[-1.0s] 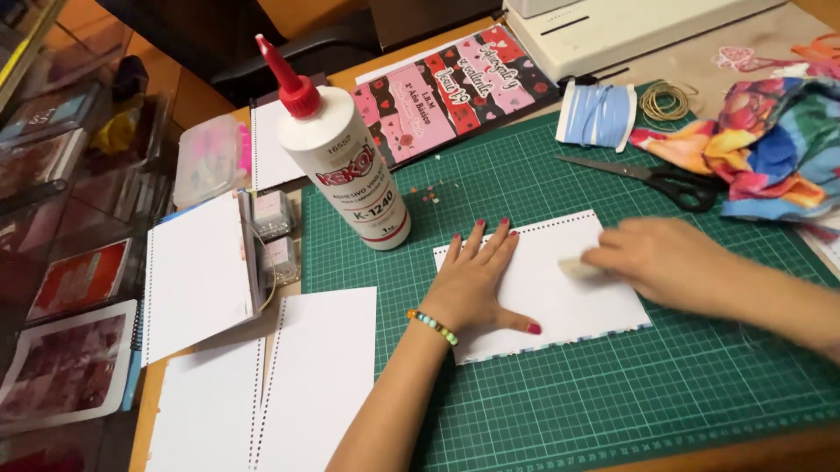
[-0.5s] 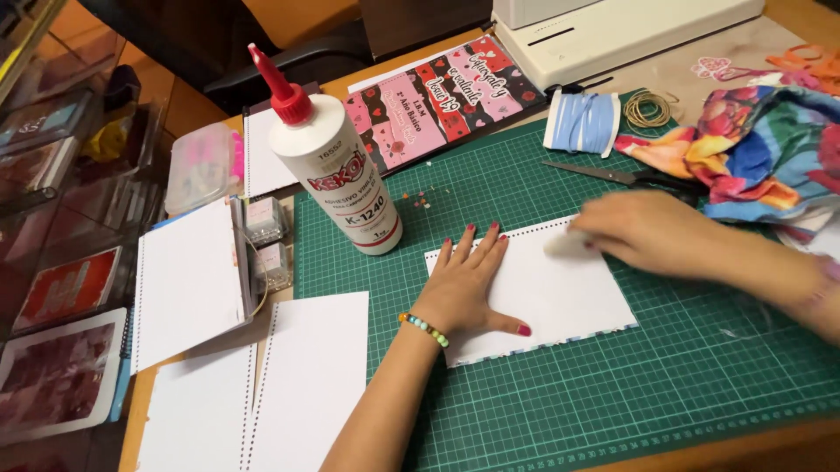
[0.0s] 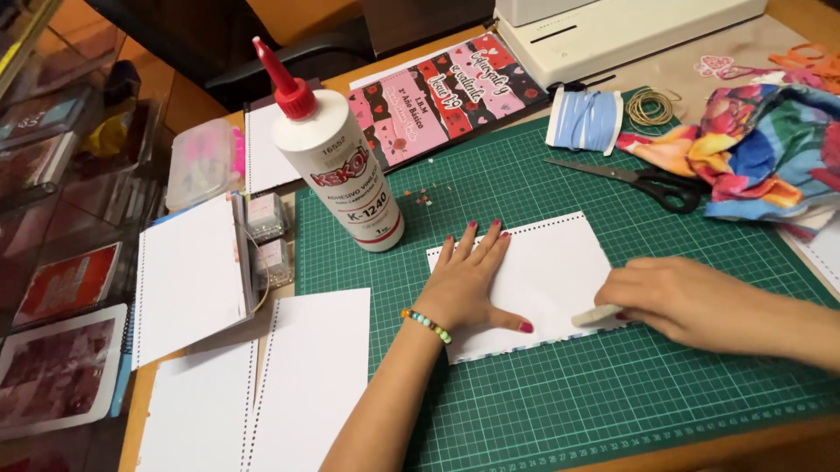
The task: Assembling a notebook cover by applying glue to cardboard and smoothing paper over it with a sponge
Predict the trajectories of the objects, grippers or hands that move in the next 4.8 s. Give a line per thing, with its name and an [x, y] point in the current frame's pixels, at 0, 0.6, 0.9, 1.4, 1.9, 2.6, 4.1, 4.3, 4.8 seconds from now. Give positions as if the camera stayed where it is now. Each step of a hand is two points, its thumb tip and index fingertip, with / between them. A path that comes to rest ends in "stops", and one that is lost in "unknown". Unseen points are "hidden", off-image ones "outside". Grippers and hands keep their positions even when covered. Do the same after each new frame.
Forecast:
flat beige sponge: [598, 316] [585, 316] [552, 234] [588, 305] [564, 266] [587, 276] [514, 273] [542, 274] [464, 295]
left hand: [529, 334]/[506, 233] [530, 333]/[508, 234] [534, 332]/[508, 238] [531, 334]/[508, 232] [679, 390]/[628, 297] [718, 410]/[638, 293] [691, 387]/[614, 286] stops
right hand: [618, 318]/[607, 315] [612, 319]/[598, 318] [571, 237]/[560, 234] [612, 293]/[582, 299] [571, 275]/[542, 267] [602, 310]/[571, 306] [519, 329]/[529, 313] [554, 312]/[559, 306] [477, 336]/[478, 322]

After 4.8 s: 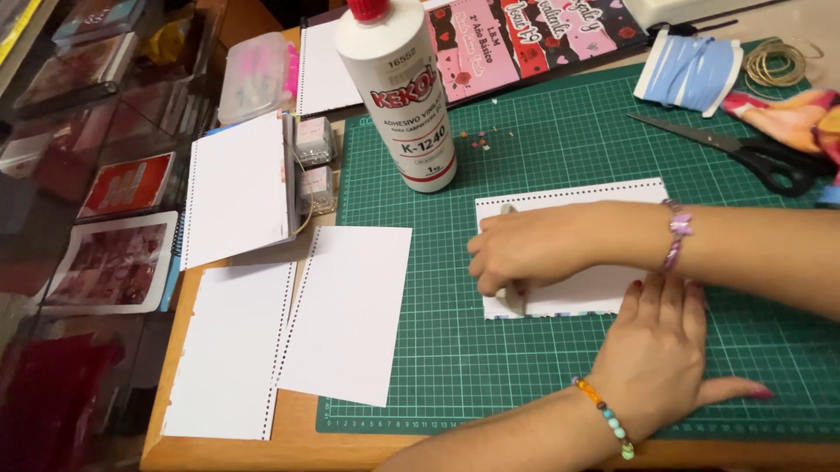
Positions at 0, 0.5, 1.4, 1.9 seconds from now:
flat beige sponge: [512, 260] [505, 275] [497, 252] [591, 225]
left hand: [760, 396]/[689, 278] [763, 395]/[690, 276] [771, 385]/[694, 276] [760, 359]/[690, 282]
right hand: [519, 304]/[523, 290] [519, 294]/[515, 292] [490, 270]/[502, 264] [617, 256]/[574, 247]

